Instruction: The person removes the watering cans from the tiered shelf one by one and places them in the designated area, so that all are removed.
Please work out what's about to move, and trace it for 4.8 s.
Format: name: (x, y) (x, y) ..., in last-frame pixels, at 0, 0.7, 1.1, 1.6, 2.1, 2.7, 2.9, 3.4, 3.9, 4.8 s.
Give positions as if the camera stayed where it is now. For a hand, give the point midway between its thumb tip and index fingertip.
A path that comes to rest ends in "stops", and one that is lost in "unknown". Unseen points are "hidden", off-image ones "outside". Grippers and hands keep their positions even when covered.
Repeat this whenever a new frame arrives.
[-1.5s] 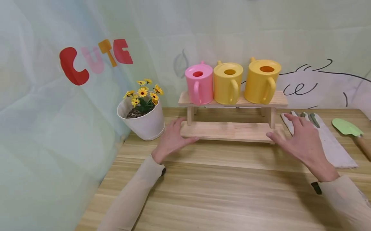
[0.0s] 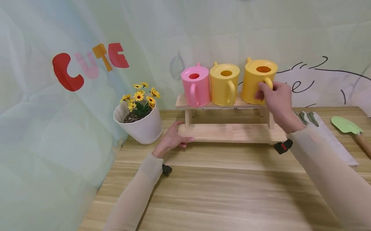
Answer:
large golden-yellow watering can: (259, 81) (260, 82) (263, 84) (270, 93) (280, 109) (280, 135) (280, 140) (276, 150) (276, 154) (276, 158)
right hand: (250, 86) (258, 89) (263, 93) (272, 104) (283, 123) (282, 148) (280, 154) (274, 163) (273, 167) (271, 174)

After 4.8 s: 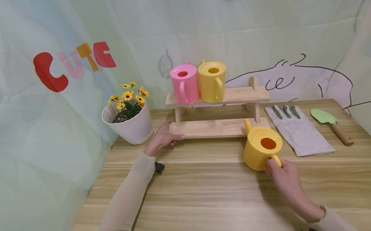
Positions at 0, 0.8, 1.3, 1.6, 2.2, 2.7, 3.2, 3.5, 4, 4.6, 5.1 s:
large golden-yellow watering can: (262, 148) (254, 150) stops
right hand: (259, 165) (264, 160) (271, 141) (259, 122) (223, 95) (210, 88) (206, 89) (204, 86) (208, 87) (211, 86) (216, 91)

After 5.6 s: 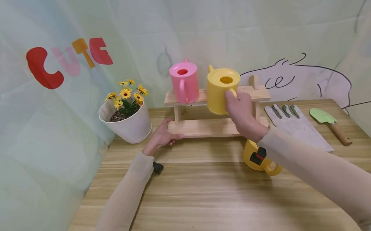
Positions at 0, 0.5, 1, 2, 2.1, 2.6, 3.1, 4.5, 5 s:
small pale-yellow watering can: (223, 90) (226, 101) (227, 117) (230, 142) (230, 144) (230, 149) stops
right hand: (220, 100) (225, 113) (228, 129) (231, 156) (231, 157) (229, 163) (226, 167) (230, 164) (234, 147)

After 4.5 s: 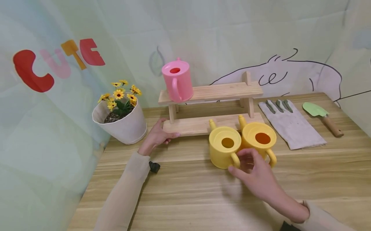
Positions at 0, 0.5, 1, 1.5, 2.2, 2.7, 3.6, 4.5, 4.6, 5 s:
right hand: (226, 160) (229, 143) (213, 121) (188, 106) (171, 92) (165, 94) (163, 88) (170, 87) (171, 88) (170, 92)

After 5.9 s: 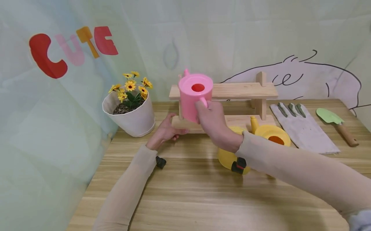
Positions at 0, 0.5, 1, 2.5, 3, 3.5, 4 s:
pink watering can: (195, 97) (197, 111) (199, 126) (202, 144) stops
right hand: (191, 110) (195, 127) (198, 144) (199, 161) (198, 163) (196, 164) (204, 169)

